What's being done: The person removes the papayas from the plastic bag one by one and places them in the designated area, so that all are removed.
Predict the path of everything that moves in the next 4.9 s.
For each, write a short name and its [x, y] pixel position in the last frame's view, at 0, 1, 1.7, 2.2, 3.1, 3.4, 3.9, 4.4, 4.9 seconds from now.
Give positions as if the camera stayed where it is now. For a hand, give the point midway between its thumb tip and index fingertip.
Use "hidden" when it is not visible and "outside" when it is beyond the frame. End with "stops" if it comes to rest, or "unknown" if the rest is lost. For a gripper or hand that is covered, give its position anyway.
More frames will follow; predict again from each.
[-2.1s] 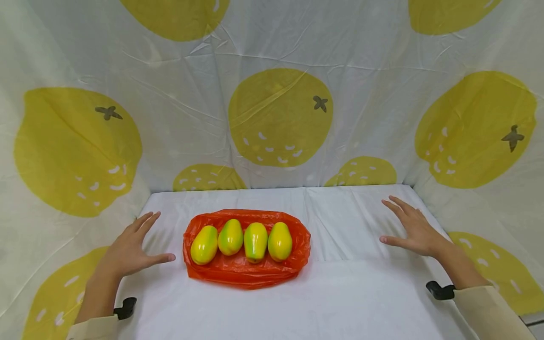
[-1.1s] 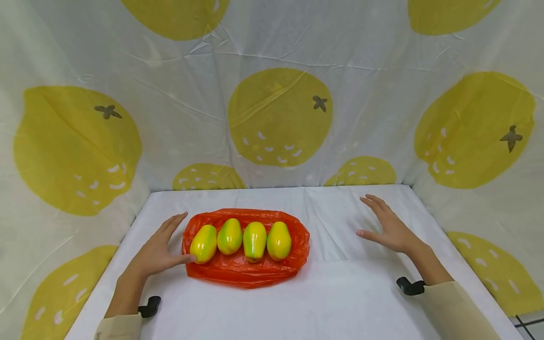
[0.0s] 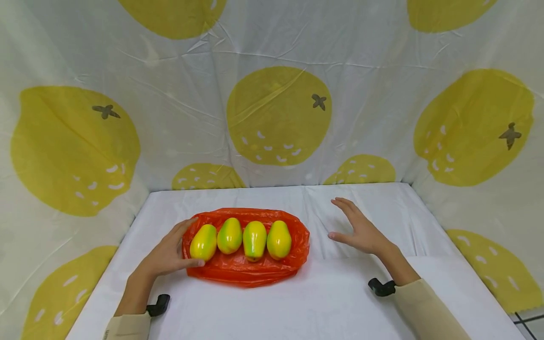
yellow-green papaya: [279, 240] [279, 240] [279, 240] [278, 240] [288, 231] [299, 227] [317, 220] [326, 225] [328, 229]
right hand: [325, 219] [287, 229] [272, 233] [270, 236] [281, 231] [293, 225] [311, 220] [320, 224] [323, 227]

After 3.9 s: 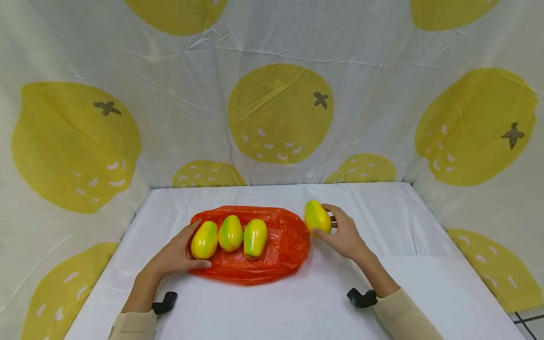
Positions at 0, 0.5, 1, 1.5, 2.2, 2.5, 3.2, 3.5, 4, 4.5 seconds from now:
yellow-green papaya: [318, 219] [326, 223] [329, 228] stops
right hand: [312, 218] [320, 222] [323, 226] [321, 229] [325, 225] [330, 220] [325, 214] [318, 213] [298, 216] [280, 221]

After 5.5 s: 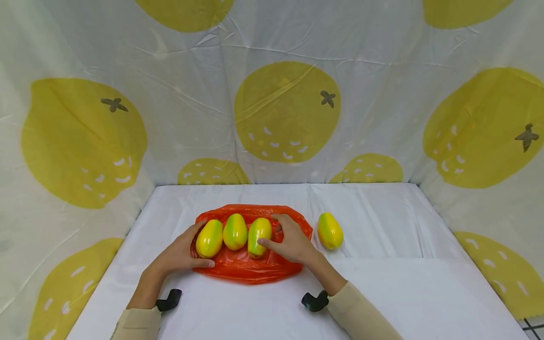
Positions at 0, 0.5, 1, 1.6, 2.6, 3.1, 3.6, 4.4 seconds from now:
yellow-green papaya: [259, 237] [259, 237] [260, 237] [264, 238] [280, 229] [293, 225] [308, 223] [332, 219]
right hand: [259, 229] [256, 232] [255, 234] [257, 235] [275, 224] [289, 220] [303, 217] [328, 212]

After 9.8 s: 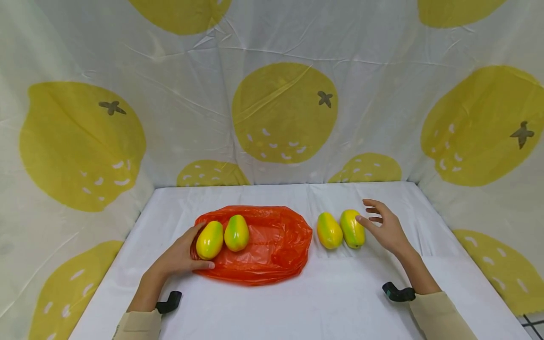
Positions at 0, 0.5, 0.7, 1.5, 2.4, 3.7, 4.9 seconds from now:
right hand: [356, 209] [354, 204] [350, 203] [332, 203] [304, 206] [272, 218] [247, 224]

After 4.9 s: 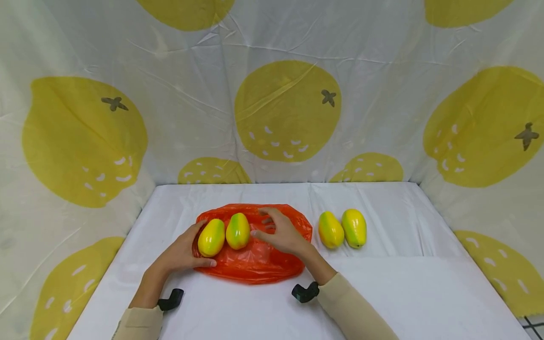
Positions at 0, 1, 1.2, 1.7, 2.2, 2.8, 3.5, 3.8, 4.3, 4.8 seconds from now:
yellow-green papaya: [237, 231] [237, 231] [237, 232] [238, 232] [242, 232] [256, 230] [267, 224] [275, 222] [291, 216] [307, 213]
right hand: [249, 222] [236, 227] [233, 228] [230, 230] [234, 231] [249, 229] [260, 223] [269, 221] [287, 216] [304, 212]

